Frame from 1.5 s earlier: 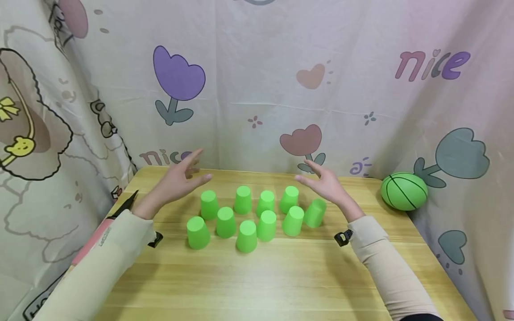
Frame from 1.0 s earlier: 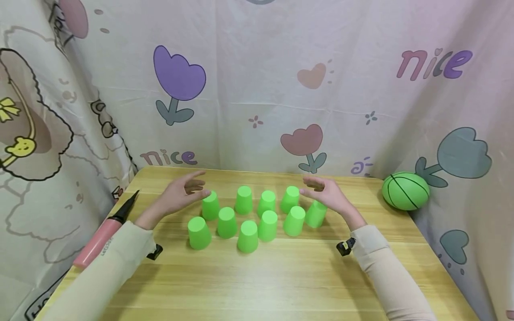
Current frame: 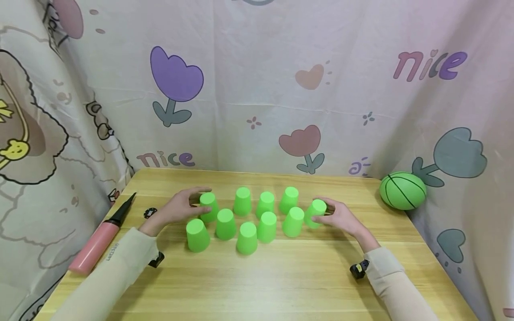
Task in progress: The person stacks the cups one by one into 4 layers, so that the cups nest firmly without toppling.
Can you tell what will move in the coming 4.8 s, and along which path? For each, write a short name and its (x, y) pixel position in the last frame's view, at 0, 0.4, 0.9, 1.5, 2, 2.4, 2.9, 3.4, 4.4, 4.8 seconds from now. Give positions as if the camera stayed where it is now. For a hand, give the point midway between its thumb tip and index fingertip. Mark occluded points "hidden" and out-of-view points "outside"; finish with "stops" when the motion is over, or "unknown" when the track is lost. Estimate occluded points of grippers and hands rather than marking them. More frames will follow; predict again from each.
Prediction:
green plastic cup: (209, 207) (209, 207) (208, 201) (215, 183) (224, 171) (234, 162) (244, 166) (243, 172) stops
green plastic cup: (316, 214) (316, 214) (317, 212) (314, 193) (304, 181) (303, 180) (296, 175) (283, 170) (265, 165) (264, 166)
left hand: (204, 201) (203, 201) (203, 195) (211, 177) (219, 165) (231, 156) (241, 159) (240, 166) (226, 163) (213, 183)
right hand: (310, 210) (310, 213) (311, 211) (308, 192) (298, 179) (296, 179) (290, 174) (275, 169) (257, 163) (256, 165)

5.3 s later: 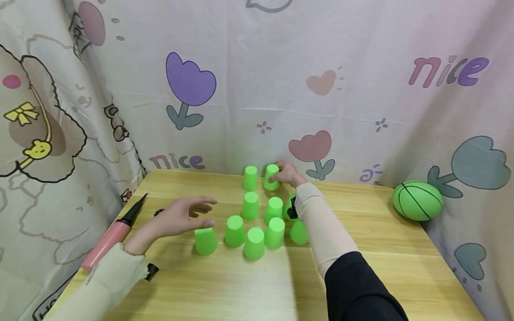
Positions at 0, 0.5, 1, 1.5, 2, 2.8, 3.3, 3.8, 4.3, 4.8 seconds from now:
green plastic cup: (206, 240) (206, 240) (208, 237) (209, 238) (209, 235) (224, 190) (231, 182) (234, 179) stops
left hand: (209, 214) (204, 227) (202, 231) (199, 236) (202, 232) (219, 186) (227, 177) (228, 173) stops
right hand: (265, 175) (263, 176) (266, 169) (286, 173) (301, 191) (302, 221) (300, 224) stops

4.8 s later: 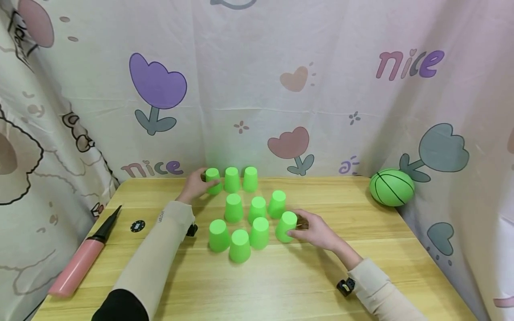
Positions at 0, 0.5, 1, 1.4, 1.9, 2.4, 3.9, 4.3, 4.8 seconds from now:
green plastic cup: (286, 227) (297, 217) (299, 195) (289, 185) (279, 178) (273, 182) (268, 182) stops
green plastic cup: (219, 235) (219, 235) (219, 235) (219, 235) (219, 235) (218, 236) (219, 236) (213, 226) (210, 199)
left hand: (207, 176) (203, 174) (196, 186) (199, 197) (209, 219) (213, 229) (215, 234) (208, 224) (204, 195)
right hand: (284, 224) (296, 216) (297, 193) (287, 182) (275, 175) (269, 178) (267, 177) (274, 176) (275, 188)

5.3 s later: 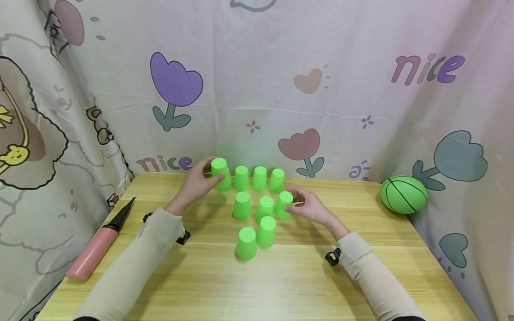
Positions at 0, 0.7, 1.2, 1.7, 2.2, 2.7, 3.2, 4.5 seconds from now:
green plastic cup: (220, 172) (231, 161) stops
green plastic cup: (284, 205) (283, 207) (284, 206) (284, 198) (283, 178) (274, 166) (271, 162) (271, 162)
left hand: (215, 166) (226, 154) (226, 152) (226, 151) (218, 153) (219, 173) (231, 190) (238, 200)
right hand: (281, 200) (279, 205) (281, 204) (281, 195) (278, 177) (270, 163) (268, 158) (269, 157)

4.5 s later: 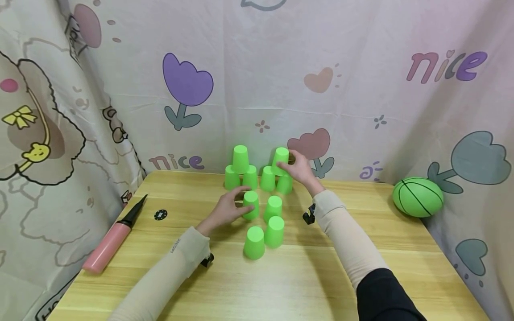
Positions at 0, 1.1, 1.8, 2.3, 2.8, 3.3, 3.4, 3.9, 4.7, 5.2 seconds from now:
green plastic cup: (251, 205) (258, 182) (262, 164) (263, 161) stops
green plastic cup: (275, 232) (275, 232) (275, 232) (275, 232) (275, 231) (275, 232) (275, 232) (276, 231) (288, 203) (283, 164)
left hand: (246, 200) (255, 174) (259, 157) (258, 153) (258, 151) (258, 151) (257, 150) (258, 149) (250, 152) (242, 186)
right hand: (278, 156) (291, 174) (284, 208) (277, 224) (271, 229) (269, 231) (269, 231) (270, 231) (285, 201) (279, 161)

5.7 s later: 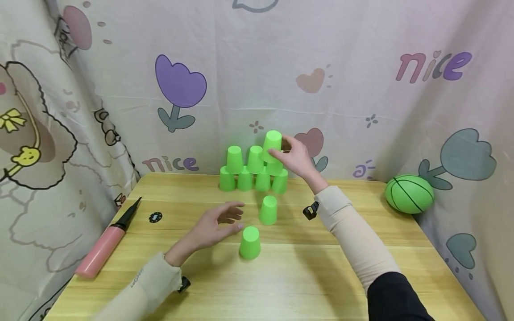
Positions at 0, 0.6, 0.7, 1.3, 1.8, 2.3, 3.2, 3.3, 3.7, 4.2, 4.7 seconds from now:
green plastic cup: (250, 243) (250, 243) (250, 243) (251, 242) (251, 243) (243, 230) (241, 165) (241, 160) (243, 145) (245, 139) (247, 137)
left hand: (238, 217) (243, 235) (243, 236) (247, 242) (248, 243) (240, 230) (237, 162) (238, 157) (240, 141) (240, 135) (241, 132)
right hand: (267, 143) (267, 134) (267, 133) (265, 133) (265, 132) (274, 135) (265, 186) (264, 191) (263, 202) (264, 207) (265, 209)

